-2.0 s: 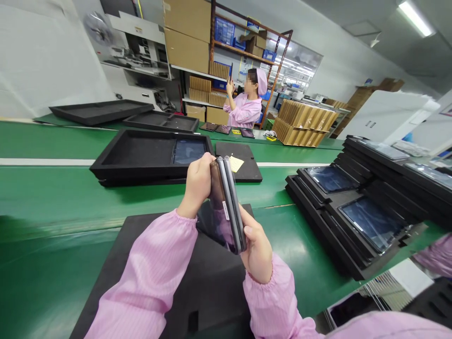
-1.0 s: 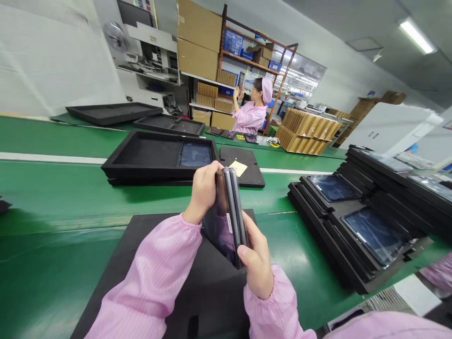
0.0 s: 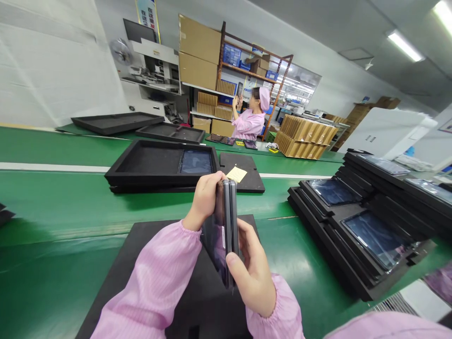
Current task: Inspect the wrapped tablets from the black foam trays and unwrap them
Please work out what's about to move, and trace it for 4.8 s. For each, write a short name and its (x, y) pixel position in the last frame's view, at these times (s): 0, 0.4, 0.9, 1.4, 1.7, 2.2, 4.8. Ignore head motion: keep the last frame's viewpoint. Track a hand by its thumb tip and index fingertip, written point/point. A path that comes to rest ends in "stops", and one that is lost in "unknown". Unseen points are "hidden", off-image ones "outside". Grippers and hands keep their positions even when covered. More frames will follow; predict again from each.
dark grey tablet: (234, 229) (233, 230) (233, 231) (233, 232) (232, 230) (238, 224) (219, 227)
dark grey tablet: (221, 231) (221, 232) (220, 234) (220, 234) (220, 233) (225, 227) (210, 231)
clear plastic film with label: (217, 233) (216, 234) (216, 236) (215, 237) (215, 235) (220, 229) (208, 241)
left hand: (222, 172)/(224, 191) (225, 173)/(226, 192) (224, 173)/(227, 192) (223, 173)/(227, 192) (223, 172)/(226, 189) (226, 170)/(227, 186) (192, 165)/(207, 174)
right hand: (224, 253)/(227, 218) (222, 259)/(227, 220) (222, 258)/(228, 220) (231, 252)/(229, 219) (238, 244)/(230, 216) (233, 249)/(230, 213) (231, 271)/(213, 243)

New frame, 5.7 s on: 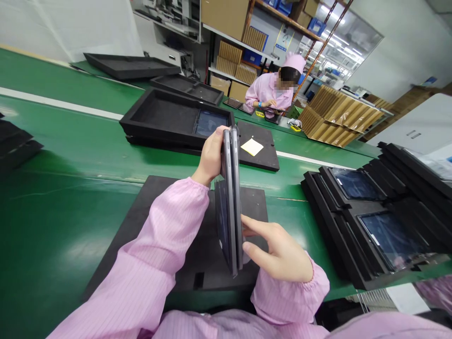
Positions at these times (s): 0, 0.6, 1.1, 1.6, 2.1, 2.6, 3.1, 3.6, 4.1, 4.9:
dark grey tablet: (237, 200) (246, 211) (253, 217) (276, 243) (281, 256) (281, 297) (217, 261) (205, 202) (202, 209) (204, 211)
dark grey tablet: (227, 202) (233, 213) (238, 218) (261, 241) (269, 254) (266, 292) (208, 259) hidden hidden hidden
clear plastic film with label: (222, 209) (228, 216) (232, 221) (254, 243) (261, 257) (256, 295) hidden hidden hidden hidden
left hand: (219, 124)/(230, 140) (233, 131)/(243, 148) (247, 141)/(258, 146) (281, 214)/(293, 174) (298, 226)/(296, 186) (301, 243)/(301, 216) (227, 219)/(245, 187) (182, 238)/(194, 214) (172, 243)/(190, 222) (171, 246)/(194, 224)
right hand: (244, 246)/(226, 213) (241, 248)/(228, 218) (243, 241)/(236, 212) (283, 210)/(267, 178) (290, 214)/(274, 186) (297, 246)/(284, 219) (237, 204)/(217, 201) (224, 197)/(225, 200) (231, 219)/(237, 222) (230, 221)/(235, 230)

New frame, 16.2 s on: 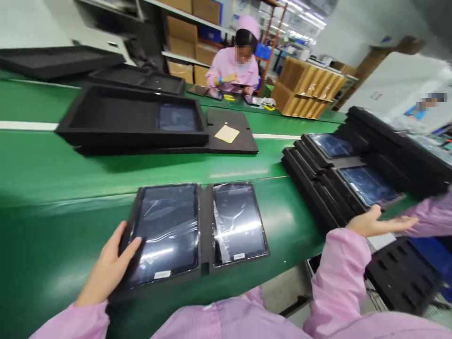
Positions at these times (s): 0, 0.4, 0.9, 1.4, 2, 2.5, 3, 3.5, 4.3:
clear plastic film with label: (166, 232) (166, 232) (166, 232) (162, 239) (162, 254) (148, 231) (139, 235) (163, 229) (156, 231)

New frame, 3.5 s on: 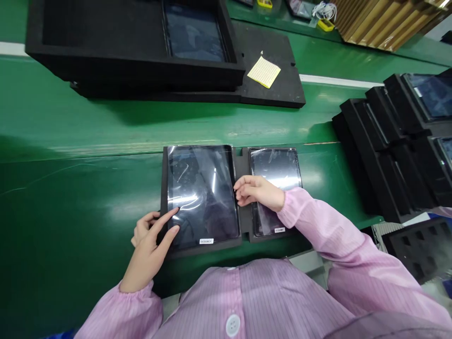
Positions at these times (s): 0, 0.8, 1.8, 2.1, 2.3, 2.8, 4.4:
clear plastic film with label: (203, 196) (194, 196) (193, 196) (193, 196) (199, 196) (202, 196) (202, 196)
clear plastic film with label: (276, 188) (276, 188) (276, 188) (276, 188) (276, 188) (276, 188) (280, 227)
left hand: (171, 223)/(177, 210) (220, 205)/(215, 184) (218, 208)/(216, 187) (219, 207)/(216, 186) (224, 205)/(218, 185) (259, 228)/(266, 213) (258, 216)/(267, 215)
right hand: (241, 190)/(239, 182) (251, 205)/(232, 190) (251, 204)/(232, 190) (248, 196)/(235, 178) (272, 184)/(264, 180) (309, 194)/(301, 188) (323, 261)/(319, 269)

